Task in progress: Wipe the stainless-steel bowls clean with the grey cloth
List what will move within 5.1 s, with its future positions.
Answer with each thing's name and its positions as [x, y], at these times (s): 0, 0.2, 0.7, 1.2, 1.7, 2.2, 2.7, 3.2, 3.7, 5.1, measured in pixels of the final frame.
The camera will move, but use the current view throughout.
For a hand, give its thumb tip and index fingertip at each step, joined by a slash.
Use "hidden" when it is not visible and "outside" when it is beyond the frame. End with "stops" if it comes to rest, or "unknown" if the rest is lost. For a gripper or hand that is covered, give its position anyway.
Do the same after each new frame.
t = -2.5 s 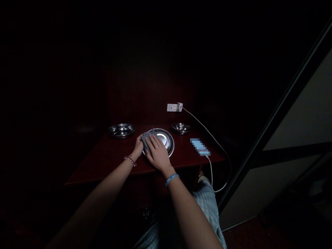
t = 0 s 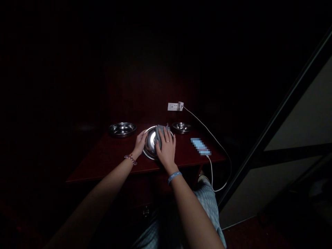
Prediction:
grey cloth: [161, 132] [154, 134] [150, 136] [152, 136] [147, 142] [150, 137] [158, 135] [147, 143] [145, 155] [149, 140]
right hand: [158, 141]/[158, 129] [153, 143]/[151, 132] [151, 144]/[149, 133] [154, 144]/[149, 134] [149, 149]/[143, 144] [152, 144]/[149, 134] [151, 144]/[154, 132] [150, 150]/[144, 144] [151, 149]/[143, 149] [150, 147]/[147, 137]

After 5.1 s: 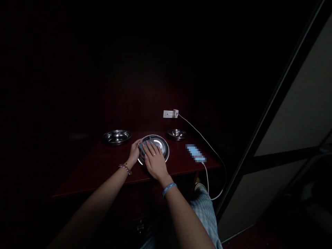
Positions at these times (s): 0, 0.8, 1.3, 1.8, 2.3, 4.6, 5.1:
grey cloth: [144, 147] [143, 146] [149, 144] hidden hidden hidden [172, 149]
left hand: [142, 140]/[144, 140] [142, 142]/[143, 140] [142, 139]/[144, 139] [142, 139]/[144, 139] [140, 138]/[143, 139] [145, 144]/[146, 134] [147, 146]/[146, 133]

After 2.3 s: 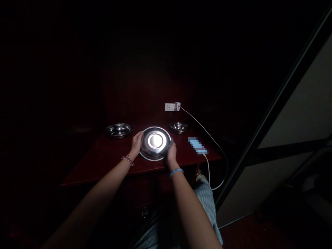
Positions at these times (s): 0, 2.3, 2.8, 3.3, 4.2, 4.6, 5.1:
left hand: [142, 132]/[145, 132] [146, 137]/[147, 127] stops

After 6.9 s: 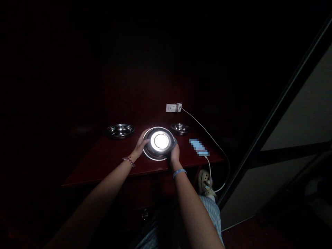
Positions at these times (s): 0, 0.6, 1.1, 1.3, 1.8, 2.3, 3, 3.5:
grey cloth: [174, 144] [173, 141] [163, 137] [145, 141] [158, 138] [168, 141] stops
left hand: [149, 138]/[150, 130] [145, 133]/[147, 131] [145, 134]/[148, 134] [145, 136]/[146, 134] [144, 135]/[147, 135] [144, 135]/[147, 136] stops
right hand: [175, 143]/[170, 142] [173, 142]/[173, 138] [160, 142]/[160, 133] [145, 152]/[141, 141] [156, 145]/[155, 136] [167, 144]/[169, 138] stops

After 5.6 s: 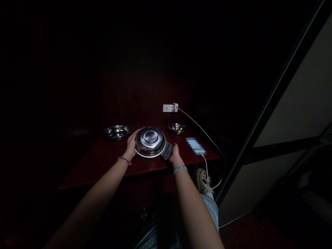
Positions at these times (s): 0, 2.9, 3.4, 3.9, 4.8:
large stainless-steel bowl: [150, 142] [152, 144] [150, 140] [147, 134] [156, 144]
grey cloth: hidden [177, 138] [156, 149] [164, 155] [164, 155]

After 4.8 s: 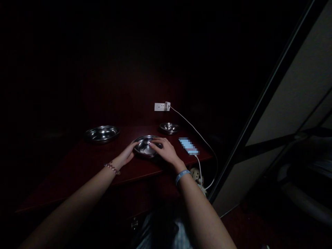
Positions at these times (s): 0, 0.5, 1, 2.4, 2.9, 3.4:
large stainless-steel bowl: [147, 147] [151, 149] [153, 148] hidden [155, 151] [155, 151]
stack of small steel bowls: [169, 128] [169, 129] [168, 128] [156, 142] [155, 143] [155, 145]
right hand: [149, 145]/[151, 144] [171, 130]/[174, 132] [171, 129]/[172, 131] [167, 142]/[166, 148] [163, 145]/[166, 149] [163, 147]/[164, 151]

